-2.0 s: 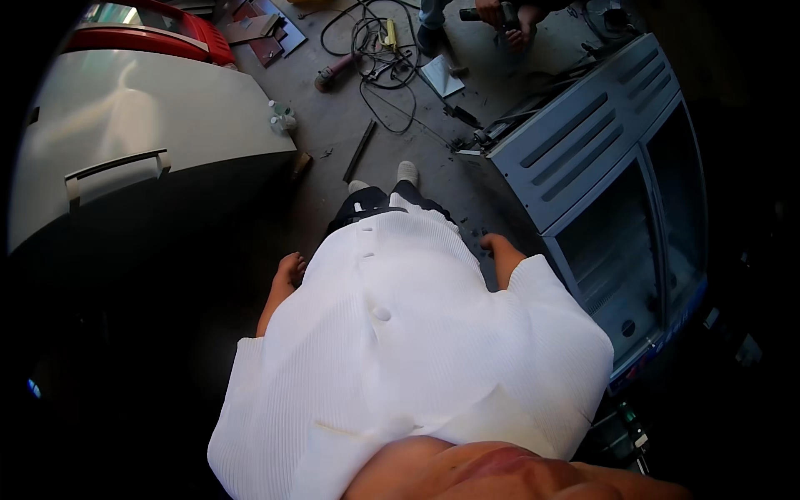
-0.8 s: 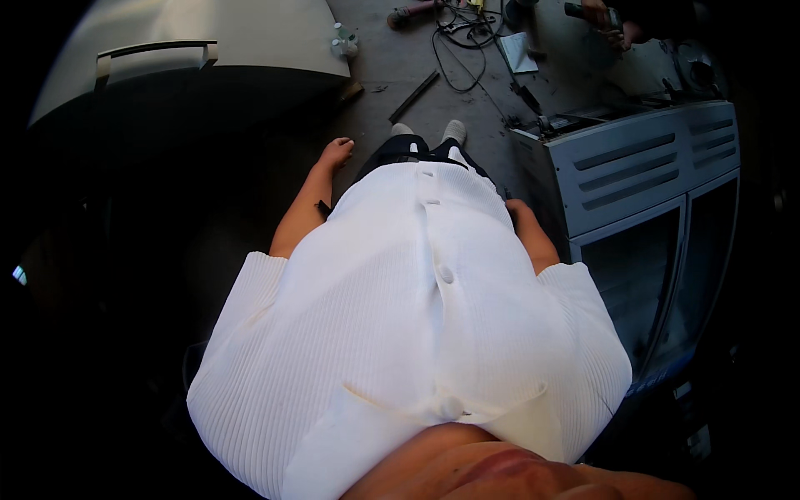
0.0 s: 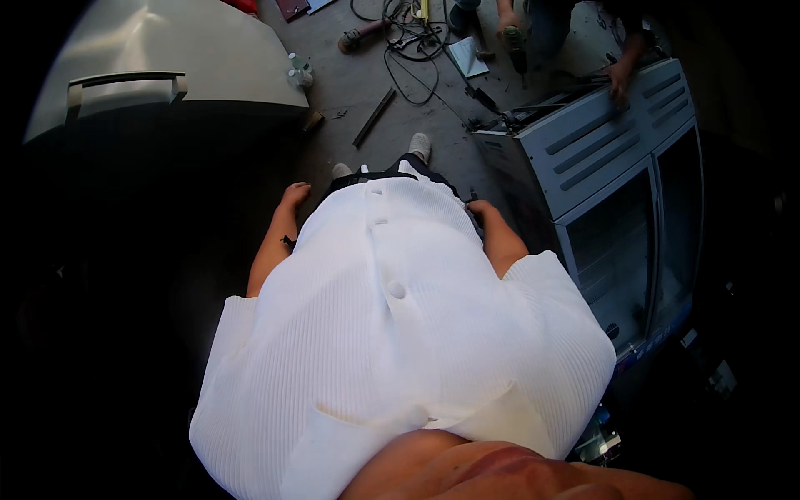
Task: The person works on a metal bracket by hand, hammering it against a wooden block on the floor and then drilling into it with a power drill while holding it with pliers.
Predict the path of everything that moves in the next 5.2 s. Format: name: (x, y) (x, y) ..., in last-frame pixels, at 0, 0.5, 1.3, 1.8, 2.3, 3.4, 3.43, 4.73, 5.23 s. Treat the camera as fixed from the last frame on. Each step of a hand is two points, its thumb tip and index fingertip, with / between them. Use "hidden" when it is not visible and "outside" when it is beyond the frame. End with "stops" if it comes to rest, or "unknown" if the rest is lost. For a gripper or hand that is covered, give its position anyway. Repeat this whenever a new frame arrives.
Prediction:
pliers with orange-black handles: (475, 200) (454, 183) (388, 167) (376, 181) (371, 91) (402, 101) (401, 102) (353, 75) (353, 75)
left hand: (309, 186)/(309, 182) (291, 191)/(294, 183) (334, 233)/(335, 227) (313, 253)/(316, 257) (352, 150)/(352, 143) (365, 128)/(365, 123) (364, 128)/(363, 123) (365, 129)/(359, 123) (375, 129)/(370, 122)
right hand: (467, 208)/(469, 211) (441, 194)/(445, 198) (414, 187)/(408, 178) (400, 217)/(384, 204) (380, 104)/(386, 95) (403, 110)/(410, 102) (402, 110)/(409, 103) (485, 52)/(492, 46) (496, 49)/(504, 47)

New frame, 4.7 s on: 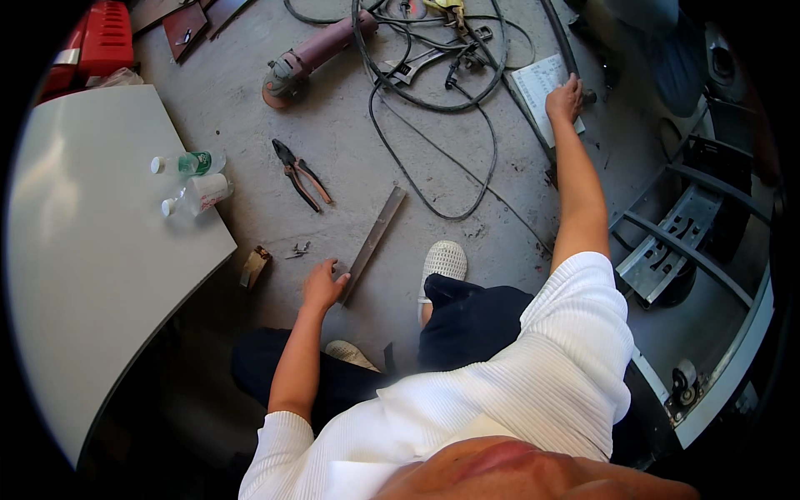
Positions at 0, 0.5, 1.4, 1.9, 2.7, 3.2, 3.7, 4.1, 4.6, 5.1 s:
hammer with dark handle: (566, 52) (560, 51) (500, 116) (296, 304) (272, 272) (310, 298) (292, 344) (295, 338) (291, 343) (289, 347)
rusty angle iron bar: (371, 245) (374, 238) (360, 263) stops
wooden block: (255, 266) (255, 266) (258, 262) (272, 281) (271, 292) (268, 295) (272, 293) (275, 288) stops
small metal bracket with holes: (248, 274) (248, 274) (250, 270) (269, 286) (270, 300) (268, 303) (272, 296) (276, 291) stops
left hand: (346, 278)/(333, 262) (365, 275)/(353, 263) (257, 277)/(234, 264) (286, 300)/(268, 295) (282, 294)/(270, 290) (280, 296)/(266, 294) (281, 297)/(270, 297) (281, 292)/(276, 289) stops
right hand: (559, 84)/(570, 73) (566, 74)/(577, 70) (521, 148)/(532, 133) (334, 279)/(321, 271) (270, 251)/(263, 242) (287, 257)/(293, 260) (293, 314)/(297, 308) (300, 312)/(295, 297) (298, 313)/(307, 309) (296, 321)/(292, 307)

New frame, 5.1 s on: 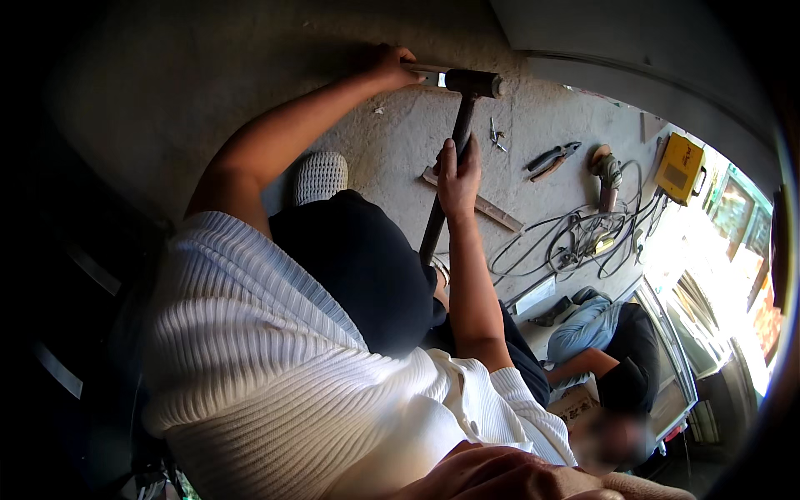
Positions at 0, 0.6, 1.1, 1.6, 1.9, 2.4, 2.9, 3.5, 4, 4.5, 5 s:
left hand: (418, 79)/(409, 61) (414, 76)/(407, 60) (412, 75)/(405, 61) (415, 75)/(408, 63) (416, 74)/(409, 60) (414, 74)/(407, 59) (412, 76)/(408, 59) (420, 92)/(428, 82) (426, 80)/(428, 74) (428, 76)/(427, 67) (417, 81)/(411, 61)
right hand: (448, 140)/(457, 130) (443, 139)/(475, 112) (438, 142)/(469, 113) (451, 147)/(483, 121) (446, 149)/(475, 123) (446, 142)/(473, 114) (443, 137)/(467, 111) (460, 153)/(488, 136) (458, 150)/(484, 131) (458, 149)/(485, 131) (444, 141)/(472, 117)

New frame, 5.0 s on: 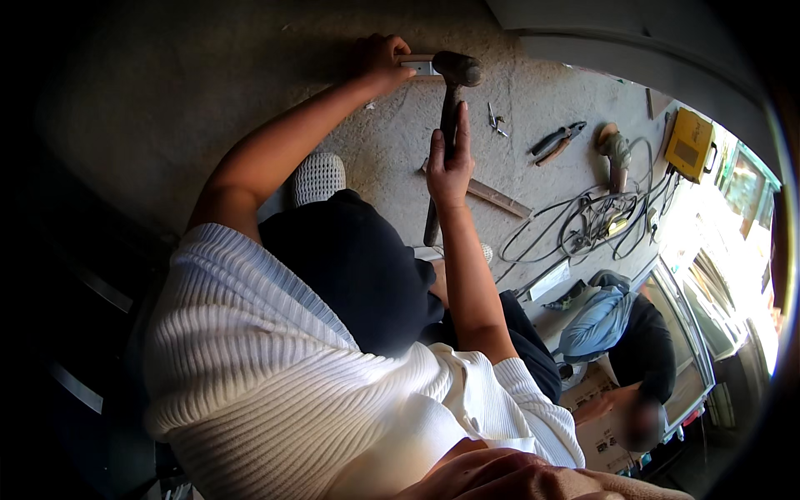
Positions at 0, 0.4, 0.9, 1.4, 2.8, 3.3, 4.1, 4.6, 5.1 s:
hammer with dark handle: (446, 137) (442, 136) (450, 129) (446, 135) (444, 144) (446, 134) (447, 149) (467, 160) (457, 146)
left hand: (409, 72)/(401, 52) (411, 71)/(403, 53) (407, 69)/(400, 53) (411, 68)/(403, 52) (408, 67)/(404, 53) (410, 68)/(404, 52) (408, 68)/(407, 48) (416, 80)/(425, 67) (414, 68)/(412, 43)
right hand: (440, 132)/(467, 106) (436, 129)/(461, 100) (441, 127)/(466, 96) (442, 125)/(467, 94) (438, 136)/(462, 107) (439, 123)/(466, 92) (440, 139)/(468, 113) (460, 147)/(488, 129) (442, 136)/(469, 109)

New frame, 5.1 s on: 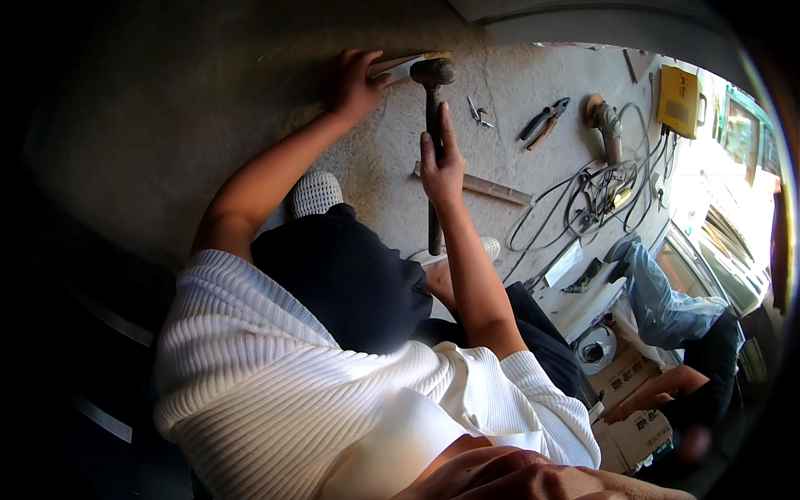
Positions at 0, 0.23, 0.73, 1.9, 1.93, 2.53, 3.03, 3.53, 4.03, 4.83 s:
pliers with orange-black handles: (545, 121) (545, 121) (545, 121) (545, 121) (545, 121) (545, 121) (545, 121) (545, 121) (556, 113) (577, 110)
hammer with dark handle: (434, 144) (435, 128) (494, 146) (596, 91) (598, 88) (589, 97) stops
rusty angle iron bar: (474, 184) (474, 184) (474, 184) (474, 184) (474, 184) (474, 184) (474, 184) (474, 184) (474, 184) (488, 172)
wooden block: (406, 64) (404, 66) (404, 66) (413, 68) (412, 68) (415, 64) (407, 63) (400, 65) (404, 62) (390, 66)
small metal bracket with holes: (399, 72) (387, 76) (397, 70) (404, 70) (403, 70) (411, 69) (406, 71) (398, 72) (400, 69) (379, 72)
left hand: (389, 77)/(382, 53) (384, 83)/(376, 57) (378, 83)/(374, 60) (383, 82)/(382, 59) (388, 81)/(388, 58) (390, 75)/(407, 61) (396, 75)/(387, 56) (389, 73)/(383, 59) (391, 73)/(381, 56) (369, 85)/(367, 54)
right hand: (426, 137)/(447, 106) (416, 126)/(433, 94) (463, 137)/(489, 121) (567, 95)/(570, 98) (574, 94)/(575, 98) (426, 84)/(439, 61) (404, 76)/(455, 52) (439, 74)/(471, 65) (528, 128)/(548, 136) (508, 187)/(507, 181)

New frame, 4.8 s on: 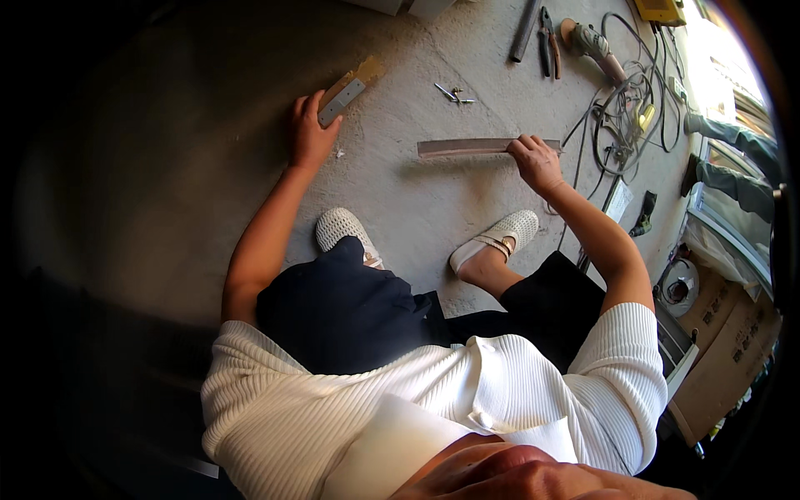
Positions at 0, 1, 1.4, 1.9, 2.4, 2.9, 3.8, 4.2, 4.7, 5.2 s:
rusty angle iron bar: (489, 146) (332, 69) stops
wooden block: (348, 91) (353, 139) stops
small metal bracket with holes: (341, 101) (344, 149) stops
bunch of small screws and rivets: (454, 95) (454, 95) (454, 100) (435, 96) (433, 92) (428, 87) (434, 98) (450, 110) (439, 93) (438, 71)
left hand: (339, 117)/(322, 91) (338, 165)/(327, 136) stops
right hand: (516, 152)/(512, 148) (459, 106)/(463, 88) (459, 107)/(463, 101) (431, 101)/(441, 100) (431, 102)/(441, 96) (428, 97)/(433, 88) (435, 104)/(443, 100) (445, 102)/(444, 105) (426, 95)/(432, 100) (436, 69)/(435, 72)

